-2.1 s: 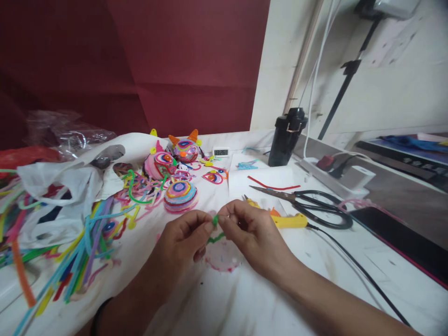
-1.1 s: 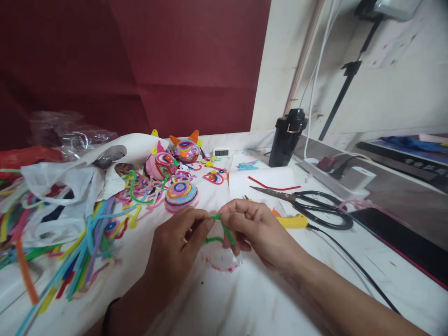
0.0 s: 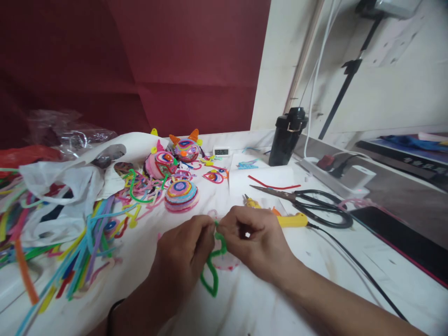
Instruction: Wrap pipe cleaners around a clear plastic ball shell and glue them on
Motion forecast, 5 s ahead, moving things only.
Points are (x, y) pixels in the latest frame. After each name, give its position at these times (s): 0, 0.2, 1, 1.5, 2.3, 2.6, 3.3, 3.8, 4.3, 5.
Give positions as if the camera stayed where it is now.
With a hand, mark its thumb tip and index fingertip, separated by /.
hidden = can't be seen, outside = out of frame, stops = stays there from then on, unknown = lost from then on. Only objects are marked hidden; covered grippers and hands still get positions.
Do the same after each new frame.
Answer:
crinkled green pipe cleaner: (212, 261) (208, 276) (173, 250) (210, 256) (215, 220) (204, 215) (197, 212) (199, 210) (203, 207) (139, 243)
left hand: (213, 229)/(216, 234) (217, 223)/(214, 238) (215, 224)/(205, 243) (221, 222)/(211, 226) (212, 217)/(210, 234) (206, 210)/(206, 224) (208, 215)/(205, 225) stops
right hand: (220, 231)/(228, 242) (224, 233)/(228, 253) (223, 226)/(217, 236) (219, 225)/(216, 231) (210, 207)/(218, 219) (203, 213)/(211, 215) (205, 209)/(208, 217) (207, 213)/(210, 219) (206, 208)/(213, 218) (149, 226)/(147, 237)

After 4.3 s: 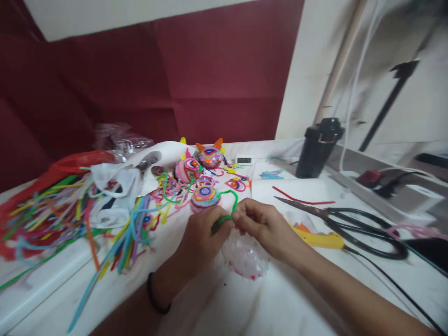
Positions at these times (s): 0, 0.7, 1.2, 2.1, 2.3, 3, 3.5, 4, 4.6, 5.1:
crinkled green pipe cleaner: (230, 212) (168, 240) (180, 234) stops
long green pipe cleaner: hidden hidden (122, 246) (102, 71) (126, 169) (190, 207) (228, 194) (233, 206) (238, 212) (239, 214)
right hand: (232, 213)/(237, 223) (180, 223)/(179, 232) (134, 289)/(124, 276) (116, 295)/(117, 283) (141, 312)/(135, 310) (244, 213)/(234, 217) (247, 195)/(239, 201) (239, 213)/(243, 217) (246, 225)/(245, 222) (240, 227)/(244, 223)

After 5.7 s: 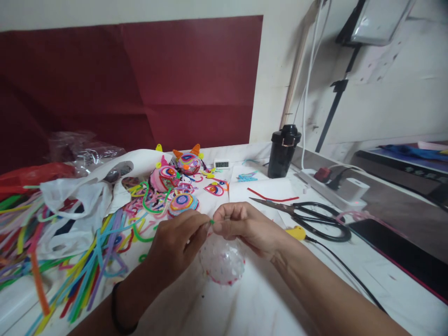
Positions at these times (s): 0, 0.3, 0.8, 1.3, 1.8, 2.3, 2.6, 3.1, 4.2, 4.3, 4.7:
long green pipe cleaner: (210, 222) (206, 219) (198, 227) (197, 227) (207, 228) (208, 227) (208, 226) (208, 226) (194, 225) (196, 225) (206, 220)
left hand: (207, 225)/(211, 226) (205, 224)/(209, 227) (205, 225)/(209, 229) (210, 228)/(210, 236) (213, 225)/(206, 236) (216, 225)/(209, 232) (217, 226)/(209, 234) (214, 226)/(209, 229) (204, 221)/(207, 223) (204, 221)/(208, 224) (208, 222)/(208, 226)
right hand: (211, 230)/(215, 228) (205, 226)/(211, 225) (208, 226)/(211, 221) (218, 226)/(211, 230) (214, 224)/(210, 233) (215, 223)/(211, 232) (213, 225)/(212, 236) (212, 224)/(212, 235) (215, 221)/(210, 224) stops

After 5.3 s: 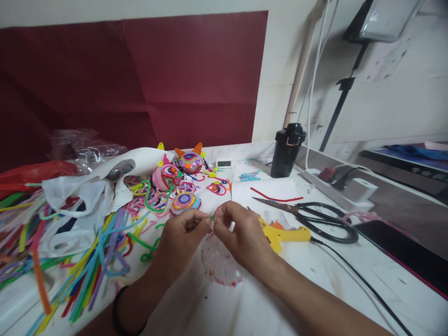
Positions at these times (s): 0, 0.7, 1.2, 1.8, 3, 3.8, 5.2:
long green pipe cleaner: (210, 218) (201, 220) (201, 223) (200, 223) (210, 223) (207, 216) (209, 214)
right hand: (215, 220)/(217, 224) (217, 219)/(217, 224) (216, 226)/(216, 230) (217, 223)/(218, 227) (220, 226)/(215, 232) (216, 217)/(214, 221) (216, 213)/(213, 215)

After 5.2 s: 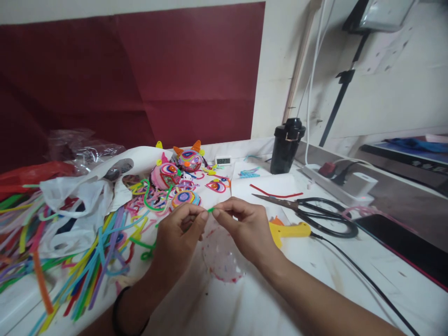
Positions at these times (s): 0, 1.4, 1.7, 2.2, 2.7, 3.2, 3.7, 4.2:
long green pipe cleaner: (207, 212) (204, 213) (208, 212) (197, 218) (197, 220) (207, 211) (207, 211) (201, 221)
right hand: (215, 210)/(212, 213) (213, 212)/(211, 216) (212, 212)/(212, 213) (213, 213)/(210, 208) (215, 216)/(214, 224) (217, 208)/(215, 211) (212, 210)/(211, 213) (216, 215)/(214, 225)

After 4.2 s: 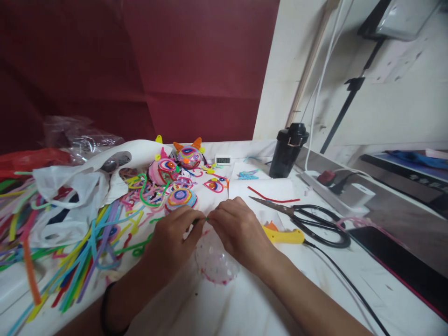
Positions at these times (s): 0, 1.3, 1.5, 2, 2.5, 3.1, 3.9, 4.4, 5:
long green pipe cleaner: (196, 222) (192, 222) (190, 221) (203, 214) (200, 215) (190, 220) (190, 216) (200, 219) (195, 222)
right hand: (211, 218)/(208, 227) (212, 219)/(208, 226) (212, 217)/(206, 222) (206, 214)/(206, 214) (210, 217)/(204, 220) (211, 218)/(208, 227) (208, 213)/(207, 218) (213, 220)/(211, 227) (209, 216)/(207, 220)

